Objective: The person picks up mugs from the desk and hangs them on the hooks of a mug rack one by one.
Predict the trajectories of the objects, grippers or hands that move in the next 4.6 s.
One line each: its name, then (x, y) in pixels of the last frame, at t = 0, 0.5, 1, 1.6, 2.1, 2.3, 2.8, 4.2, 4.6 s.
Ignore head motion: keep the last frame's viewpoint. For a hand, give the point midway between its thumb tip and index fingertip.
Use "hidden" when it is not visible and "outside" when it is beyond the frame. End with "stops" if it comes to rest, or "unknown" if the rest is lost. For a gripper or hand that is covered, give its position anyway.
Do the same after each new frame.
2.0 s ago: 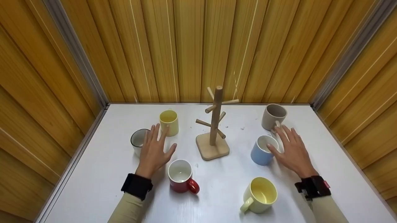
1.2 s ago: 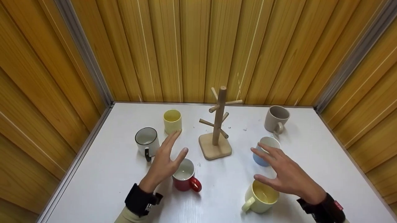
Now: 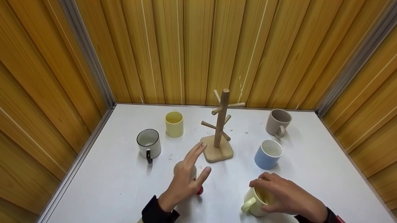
pale yellow mug: (257, 201) (248, 177) (238, 172) (238, 174) (238, 172) (238, 170) (239, 168) (238, 163) (237, 161)
left hand: (212, 159) (231, 173) (235, 175) (236, 178) (237, 175) (237, 174) (237, 172) (235, 166) (234, 164)
right hand: (258, 200) (251, 176) (249, 167) (248, 168) (250, 166) (252, 166) (252, 165) (249, 158) (249, 157)

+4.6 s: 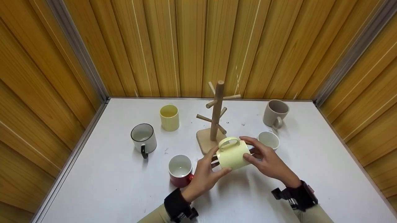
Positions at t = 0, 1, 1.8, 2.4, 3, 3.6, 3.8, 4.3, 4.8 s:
pale yellow mug: (233, 154) (230, 151) (230, 149) (229, 148) (228, 147) stops
left hand: (230, 158) (227, 154) (228, 152) (227, 151) (226, 150) stops
right hand: (245, 150) (242, 145) (241, 142) (239, 141) (238, 139) (238, 138) (238, 138) (237, 137) (236, 135)

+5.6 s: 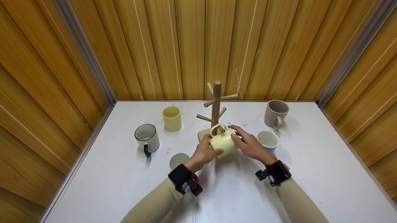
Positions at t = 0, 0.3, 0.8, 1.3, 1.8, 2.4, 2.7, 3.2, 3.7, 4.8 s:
left hand: (222, 146) (221, 145) (220, 143) (220, 142) (219, 142) (215, 136) (209, 128) (203, 121) stops
right hand: (233, 133) (232, 132) (231, 131) (231, 130) (231, 131) (231, 129) (232, 126) (230, 125) (226, 127) (223, 128)

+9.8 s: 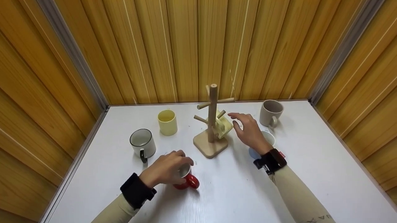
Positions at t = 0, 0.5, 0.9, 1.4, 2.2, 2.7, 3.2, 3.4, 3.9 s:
red mug: (185, 177) (195, 170) (205, 165) (217, 158) (220, 154) (221, 153) (220, 152) stops
left hand: (191, 174) (200, 168) (206, 161) (213, 153) (214, 149) (215, 149) (216, 152) stops
right hand: (234, 120) (236, 126) (234, 134) (233, 140) (229, 154) (231, 152) (231, 151) stops

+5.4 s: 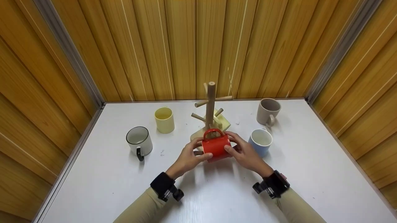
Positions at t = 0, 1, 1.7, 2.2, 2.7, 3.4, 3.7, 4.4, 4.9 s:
left hand: (213, 149) (210, 143) (208, 140) (208, 140) (207, 139) (206, 139) (206, 138) (202, 128) (202, 122)

